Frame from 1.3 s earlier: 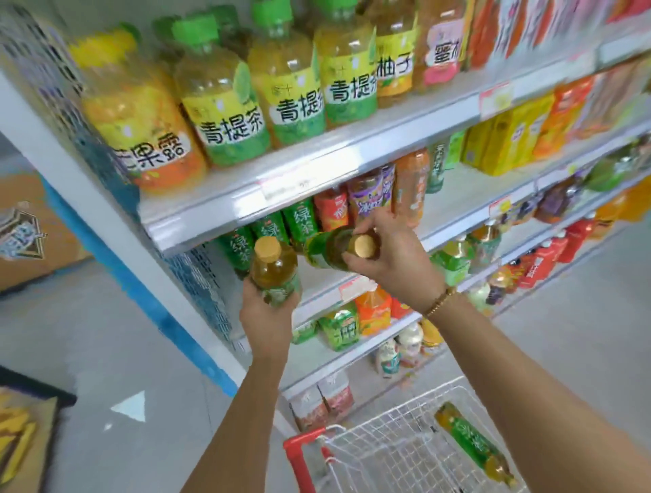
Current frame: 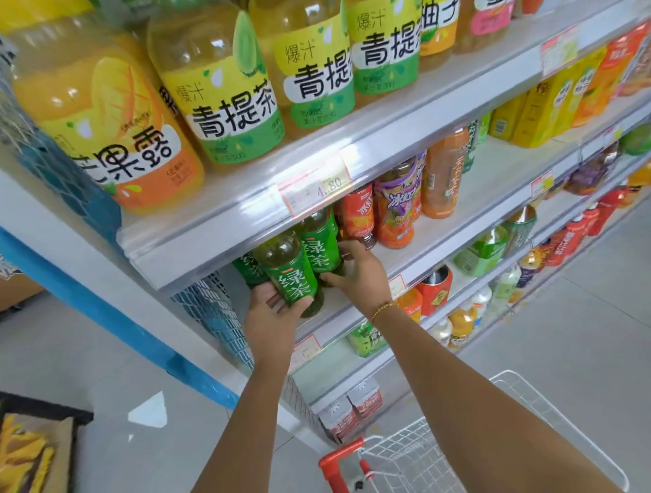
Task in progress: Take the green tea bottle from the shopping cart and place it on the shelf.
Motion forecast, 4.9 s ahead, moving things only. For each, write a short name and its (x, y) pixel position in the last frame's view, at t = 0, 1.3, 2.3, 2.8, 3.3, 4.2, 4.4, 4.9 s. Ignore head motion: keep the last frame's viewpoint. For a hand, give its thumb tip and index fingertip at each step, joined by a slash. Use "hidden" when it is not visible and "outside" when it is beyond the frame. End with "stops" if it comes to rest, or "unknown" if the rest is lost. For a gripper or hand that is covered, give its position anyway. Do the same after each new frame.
green tea bottle: (288, 270) (300, 256) stops
green tea bottle: (320, 242) (337, 236) stops
green tea bottle: hidden hidden (515, 437) (499, 406) (433, 324) (254, 283) (264, 282) (264, 280)
left hand: (309, 300)/(285, 286) (328, 293)/(311, 291) (433, 423)/(434, 407) (496, 439)/(479, 402) (450, 361)/(407, 322) (282, 287)/(239, 276) (285, 281)/(244, 273) (331, 345)/(318, 338)
right hand: (322, 274)/(337, 246) (388, 278)/(389, 279) (522, 422)/(526, 441) (495, 412)/(512, 392) (433, 364)/(439, 306) (390, 303)/(388, 268) (392, 302)/(386, 269) (416, 335)/(407, 319)

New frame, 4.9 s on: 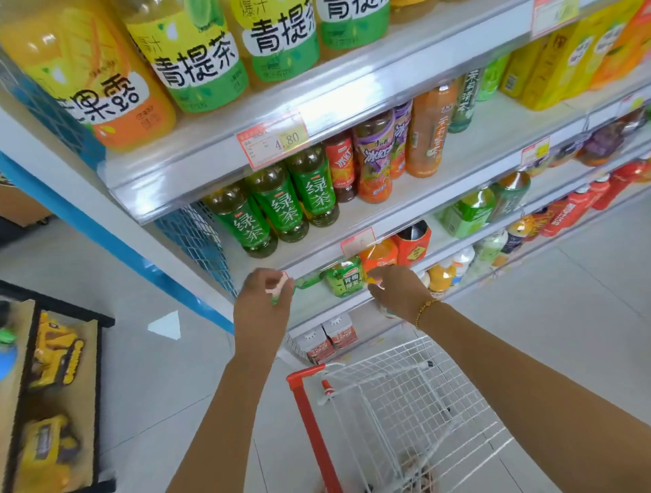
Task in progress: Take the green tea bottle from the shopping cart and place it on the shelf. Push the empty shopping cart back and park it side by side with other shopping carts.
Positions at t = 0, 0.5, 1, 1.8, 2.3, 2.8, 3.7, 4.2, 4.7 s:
white wire shopping cart with red handle: (397, 412) (402, 414) (416, 459) outside outside outside outside outside outside
left hand: (291, 279)/(281, 273) (315, 453)/(318, 432) outside/(323, 486) outside outside outside outside outside outside
right hand: (371, 281)/(370, 267) (359, 478)/(373, 468) outside outside outside unknown

